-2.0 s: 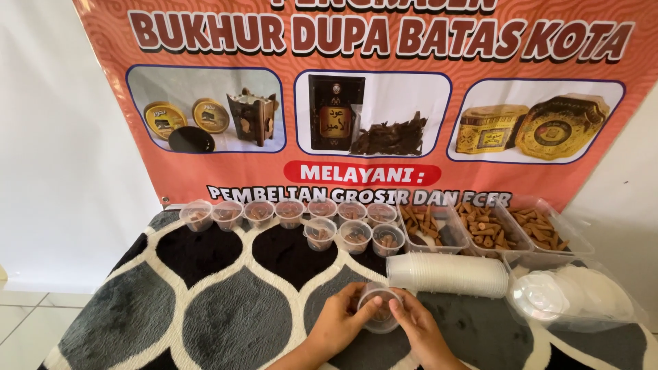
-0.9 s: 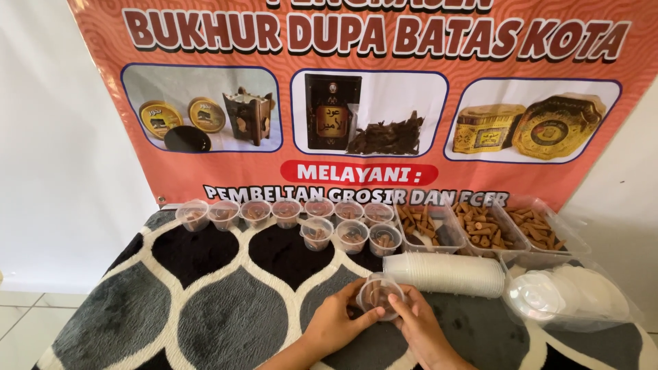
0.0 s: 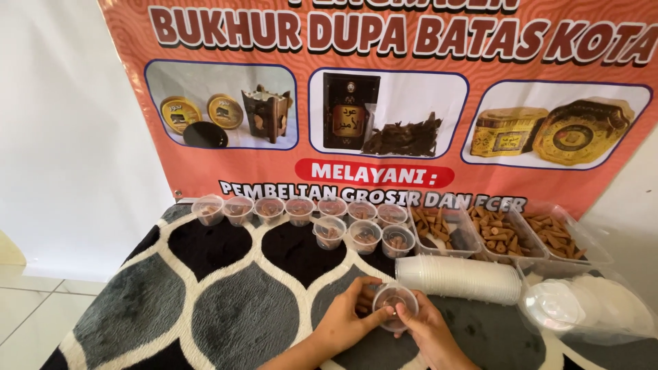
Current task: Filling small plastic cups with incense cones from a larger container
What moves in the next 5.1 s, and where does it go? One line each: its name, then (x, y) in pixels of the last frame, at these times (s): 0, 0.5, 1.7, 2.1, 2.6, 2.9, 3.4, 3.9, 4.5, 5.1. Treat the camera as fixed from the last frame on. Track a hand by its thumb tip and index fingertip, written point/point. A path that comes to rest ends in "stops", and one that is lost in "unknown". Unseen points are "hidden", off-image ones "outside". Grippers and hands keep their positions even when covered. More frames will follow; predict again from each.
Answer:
lidded clear plastic cup of incense cones: (395, 307) (393, 313) (397, 311) (397, 315) (402, 308) (396, 304) (397, 316) (398, 316) (390, 319) (310, 279)
left hand: (391, 310)/(383, 284) (393, 311)/(385, 293) (391, 309)/(391, 283) (392, 309)/(392, 289) (401, 326)/(394, 281) (382, 297)/(375, 269) (394, 312)/(387, 284) (396, 311)/(390, 293) (394, 341)/(388, 298) (309, 303)/(317, 276)
right hand: (399, 296)/(390, 296) (396, 303)/(392, 301) (398, 298)/(393, 297) (398, 301)/(396, 307) (404, 292)/(390, 290) (403, 295)/(391, 286) (401, 297)/(393, 300) (399, 301)/(392, 302) (391, 302)/(381, 301) (389, 317)/(376, 316)

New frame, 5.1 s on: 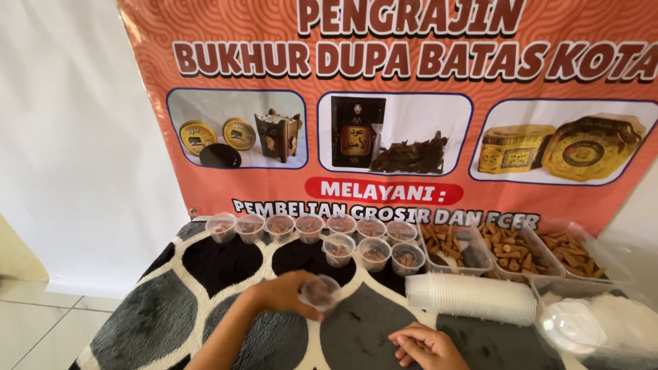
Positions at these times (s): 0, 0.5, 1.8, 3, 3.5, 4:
lidded clear plastic cup of incense cones: (320, 295) (295, 255) (303, 248) stops
left hand: (319, 320)/(327, 293) (307, 269)/(278, 239) (319, 270)/(285, 236) (376, 305)/(333, 272) (424, 341)/(398, 284) (421, 308)/(423, 276)
right hand: (401, 336)/(387, 336) (399, 340)/(387, 340) (397, 341)/(385, 339) (411, 331)/(398, 317) (440, 304)/(437, 280) (436, 303)/(431, 287)

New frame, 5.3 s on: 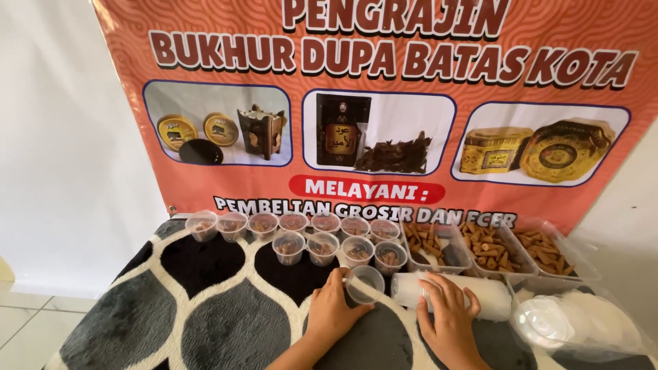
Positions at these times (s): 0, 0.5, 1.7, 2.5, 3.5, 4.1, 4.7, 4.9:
brown incense cone: hidden hidden (426, 231) (363, 274) (360, 284) stops
right hand: (421, 300)/(418, 285) (416, 237)/(416, 244) (422, 234)/(423, 226) (363, 267)/(362, 267) (370, 265)/(364, 257) (416, 246)/(409, 250) (412, 257)/(402, 255) (408, 258)/(411, 258)

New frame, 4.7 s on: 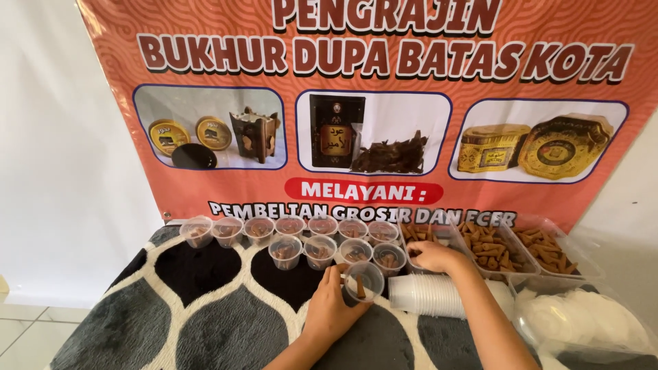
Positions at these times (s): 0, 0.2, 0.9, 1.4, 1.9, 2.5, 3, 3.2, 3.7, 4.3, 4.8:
brown incense cone: hidden hidden hidden hidden (412, 236) (369, 281) (370, 286) stops
right hand: (413, 260)/(404, 257) (410, 260)/(413, 260) (422, 260)/(403, 245) (414, 261)/(411, 261) (414, 229)/(413, 229) (369, 281)/(368, 281) (371, 286)/(367, 284) (374, 286)/(363, 278) (429, 241)/(424, 244) (426, 257)/(418, 238) (422, 259)/(425, 262)

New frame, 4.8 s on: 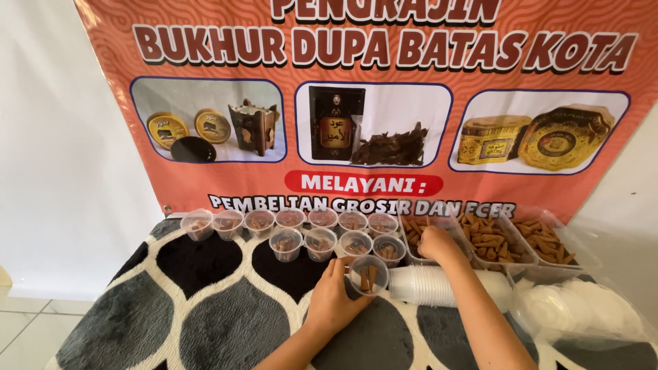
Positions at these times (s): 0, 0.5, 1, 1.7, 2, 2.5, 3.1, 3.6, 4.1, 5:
brown incense cone: hidden (418, 234) (380, 251) (371, 273) (367, 282) (367, 282) (367, 282) (367, 282) hidden hidden
brown incense cone: hidden hidden hidden hidden hidden hidden hidden (424, 222) (365, 272) (365, 288)
right hand: (422, 249)/(425, 253) (417, 222)/(416, 227) (382, 242)/(380, 244) (362, 272)/(358, 272) (367, 255)/(362, 248) (419, 238)/(409, 230) (415, 242)/(406, 238) (423, 225)/(421, 221) (369, 275)/(362, 276) (374, 290)/(374, 294)

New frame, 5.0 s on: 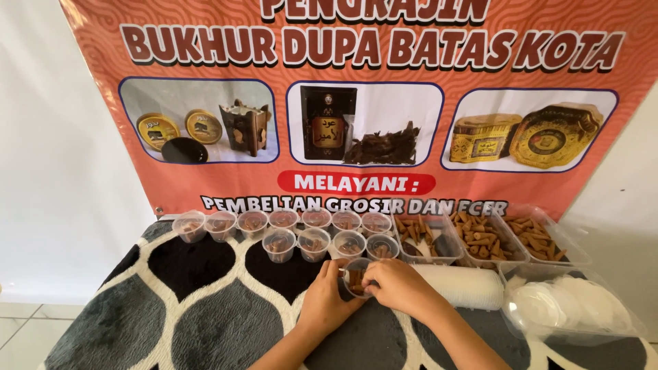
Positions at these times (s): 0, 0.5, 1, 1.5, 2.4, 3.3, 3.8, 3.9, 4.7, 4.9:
clear round plastic lid: hidden hidden hidden hidden hidden hidden (540, 314) (542, 316) (574, 292) (562, 283)
right hand: (366, 289)/(367, 293) (417, 232)/(409, 239) (409, 238)/(399, 229) (417, 249)/(409, 250) (379, 274)/(380, 268) (422, 272)/(417, 264) (523, 299)/(527, 299) (522, 304)/(528, 303) (552, 299)/(561, 303) (572, 295)/(575, 294)

